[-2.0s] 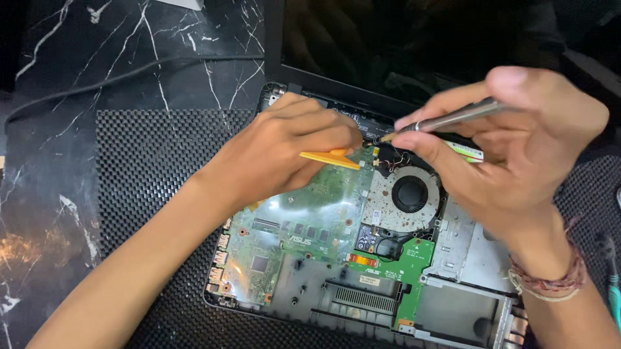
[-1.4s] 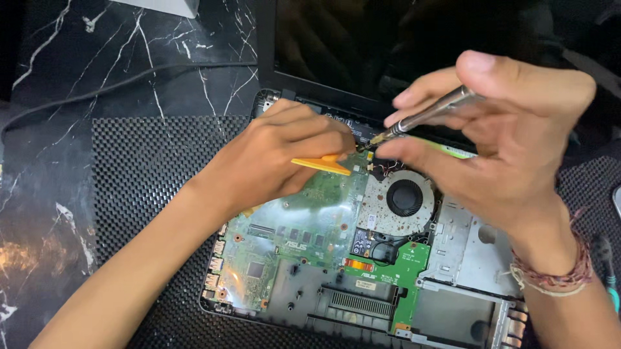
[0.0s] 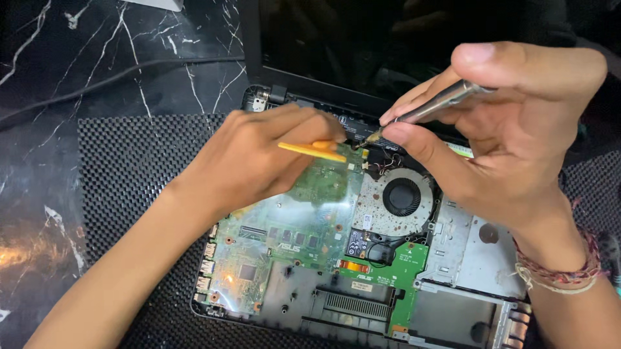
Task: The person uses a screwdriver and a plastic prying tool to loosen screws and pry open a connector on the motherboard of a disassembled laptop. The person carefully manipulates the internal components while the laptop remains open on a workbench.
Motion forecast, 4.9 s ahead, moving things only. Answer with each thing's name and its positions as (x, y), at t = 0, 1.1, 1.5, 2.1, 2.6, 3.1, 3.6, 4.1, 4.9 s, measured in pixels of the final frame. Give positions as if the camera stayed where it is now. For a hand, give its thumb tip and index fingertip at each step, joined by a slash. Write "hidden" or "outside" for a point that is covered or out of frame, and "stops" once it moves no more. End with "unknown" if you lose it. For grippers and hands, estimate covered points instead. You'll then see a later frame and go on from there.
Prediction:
silver precision screwdriver: (427, 110) (418, 125) (423, 119) (418, 115) (424, 112) (420, 115) (423, 112) (406, 115) (410, 111)
orange plastic prying tool: (315, 149) (349, 199) (346, 201) (340, 204) (339, 204) (337, 204) (337, 205) (335, 207) (288, 89)
left hand: (321, 133)/(328, 141) (333, 141)/(346, 161) (327, 137)/(347, 161) (333, 140)/(348, 159) (334, 141)/(349, 156) (336, 139)/(349, 156) (337, 141)/(350, 156) (329, 139)/(343, 163) (270, 121)/(275, 114)
right hand: (393, 126)/(481, 65) (390, 137)/(465, 89) (386, 126)/(489, 69) (382, 138)/(447, 70) (383, 133)/(475, 58) (384, 135)/(470, 63) (388, 132)/(467, 68) (383, 134)/(428, 75) (417, 111)/(455, 65)

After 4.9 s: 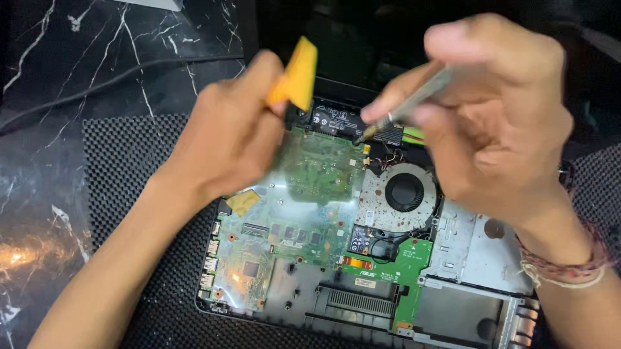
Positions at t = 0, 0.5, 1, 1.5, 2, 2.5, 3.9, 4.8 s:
silver precision screwdriver: (409, 104) (430, 93) (419, 103) (413, 113) (408, 118) (405, 120) (417, 118) (411, 117)
orange plastic prying tool: (287, 85) (321, 115) (320, 113) (302, 86) (301, 103) (289, 100) (340, 149) (338, 119)
left hand: (269, 118)/(275, 111) (327, 123)/(306, 104) (326, 127)/(309, 110) (301, 130)/(288, 118) (310, 161)/(290, 146) (320, 154)/(284, 136) (296, 123)/(300, 143) (339, 129)/(320, 112)
right hand: (417, 105)/(454, 56) (409, 106)/(475, 33) (395, 113)/(469, 48) (397, 125)/(461, 69) (396, 132)/(451, 74) (394, 136)/(448, 88) (396, 135)/(424, 79) (376, 149)/(428, 78)

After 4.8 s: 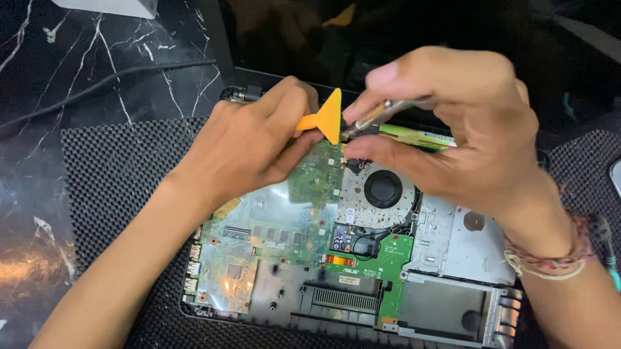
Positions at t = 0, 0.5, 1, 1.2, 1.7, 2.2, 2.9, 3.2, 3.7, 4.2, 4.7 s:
silver precision screwdriver: (376, 116) (365, 112) (364, 118) (372, 114) (376, 106) (382, 98) (371, 108) (375, 106) (366, 112) (376, 102) (394, 79)
orange plastic prying tool: (315, 120) (313, 116) (310, 113) (312, 115) (314, 114) (314, 114) (313, 109) (316, 102) (315, 101) (312, 99) (318, 122)
left hand: (316, 130)/(297, 114) (297, 128)/(298, 110) (296, 129)/(299, 109) (299, 129)/(301, 108) (320, 144)/(304, 108) (320, 145)/(304, 110) (321, 141)/(303, 110) (323, 140)/(296, 113) (322, 139)/(289, 115) (320, 134)/(294, 110) (323, 130)/(297, 118)
right hand: (347, 149)/(388, 78) (353, 132)/(392, 70) (351, 143)/(395, 73) (362, 127)/(406, 68) (362, 122)/(407, 58) (370, 108)/(418, 42) (371, 111)/(412, 65) (358, 121)/(405, 60) (360, 125)/(398, 65) (356, 120)/(416, 53) (375, 102)/(420, 37)

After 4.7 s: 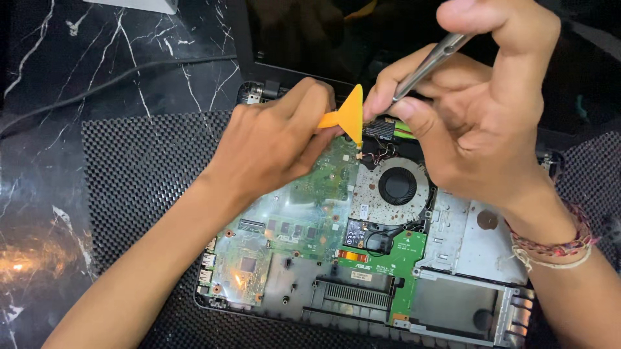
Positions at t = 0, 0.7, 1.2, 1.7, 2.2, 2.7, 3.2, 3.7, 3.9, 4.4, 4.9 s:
silver precision screwdriver: (419, 74) (461, 89) (395, 115) (394, 104) (452, 116) (475, 186) (480, 203) (482, 193) (498, 188) (481, 217) (491, 202)
orange plastic prying tool: (336, 118) (322, 100) (314, 87) (322, 101) (324, 96) (346, 123) (381, 118) (376, 128) (373, 134) (400, 164) (343, 168)
left hand: (340, 126)/(314, 113) (331, 126)/(306, 112) (322, 122)/(308, 107) (328, 129)/(301, 113) (338, 133)/(310, 105) (350, 146)/(325, 133) (363, 124)/(353, 116) (353, 138)/(349, 124) (355, 145)/(345, 132) (396, 183)/(407, 164) (346, 167)/(344, 110)
right hand: (398, 96)/(450, 31) (446, 143)/(418, 122) (374, 136)/(386, 119) (377, 135)/(388, 116) (437, 157)/(411, 133) (473, 203)/(446, 177) (473, 220)/(450, 196) (477, 211)/(454, 184) (493, 205)/(476, 173) (477, 228)/(464, 193) (474, 221)/(515, 142)

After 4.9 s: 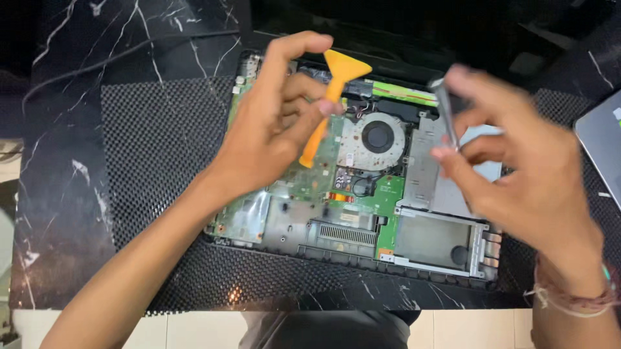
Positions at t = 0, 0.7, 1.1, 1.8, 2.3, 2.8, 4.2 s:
silver precision screwdriver: (449, 128) (391, 85) (401, 141) (369, 143) hidden hidden hidden
orange plastic prying tool: (328, 102) (290, 110) (309, 130) (344, 145) stops
left hand: (331, 103)/(326, 49) (285, 114)/(303, 114) (308, 142)/(313, 126) (332, 131)/(329, 117) (333, 131)/(333, 116) (331, 124)/(332, 112) (330, 127)/(333, 105)
right hand: (439, 150)/(462, 72) (362, 113)/(406, 17) (396, 152)/(387, 132) (381, 159)/(366, 127) (377, 171)/(355, 134) (361, 168)/(355, 131) (367, 180)/(351, 131)

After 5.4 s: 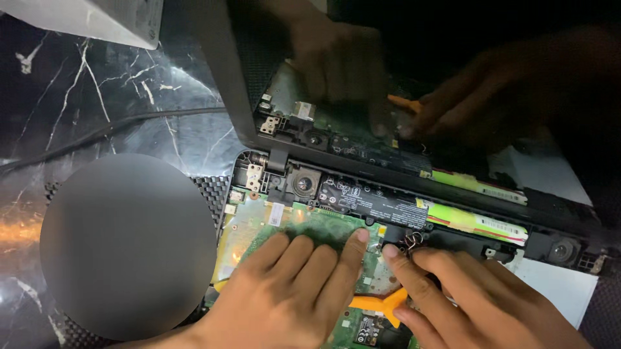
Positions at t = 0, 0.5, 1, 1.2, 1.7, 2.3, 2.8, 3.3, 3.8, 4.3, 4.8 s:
silver precision screwdriver: hidden hidden hidden hidden (422, 288) (420, 285) (415, 283) (417, 281) (416, 281) (437, 289) (578, 315)
left hand: (348, 263)/(359, 233) (353, 265)/(362, 234) (356, 264)/(362, 235) (356, 264)/(361, 236) (353, 260)/(360, 235) (352, 254)/(358, 233) (360, 267)/(357, 218) (358, 263)/(358, 217) (357, 261)/(358, 218) (353, 251)/(360, 216) (352, 252)/(350, 230)
right hand: (405, 320)/(389, 249) (407, 324)/(389, 249) (402, 324)/(391, 253) (405, 323)/(395, 258) (410, 233)/(426, 207) (399, 226)/(433, 210) (400, 224)/(431, 210) (399, 222)/(433, 205) (400, 225)/(432, 206) (436, 307)/(444, 282) (572, 325)/(573, 291)

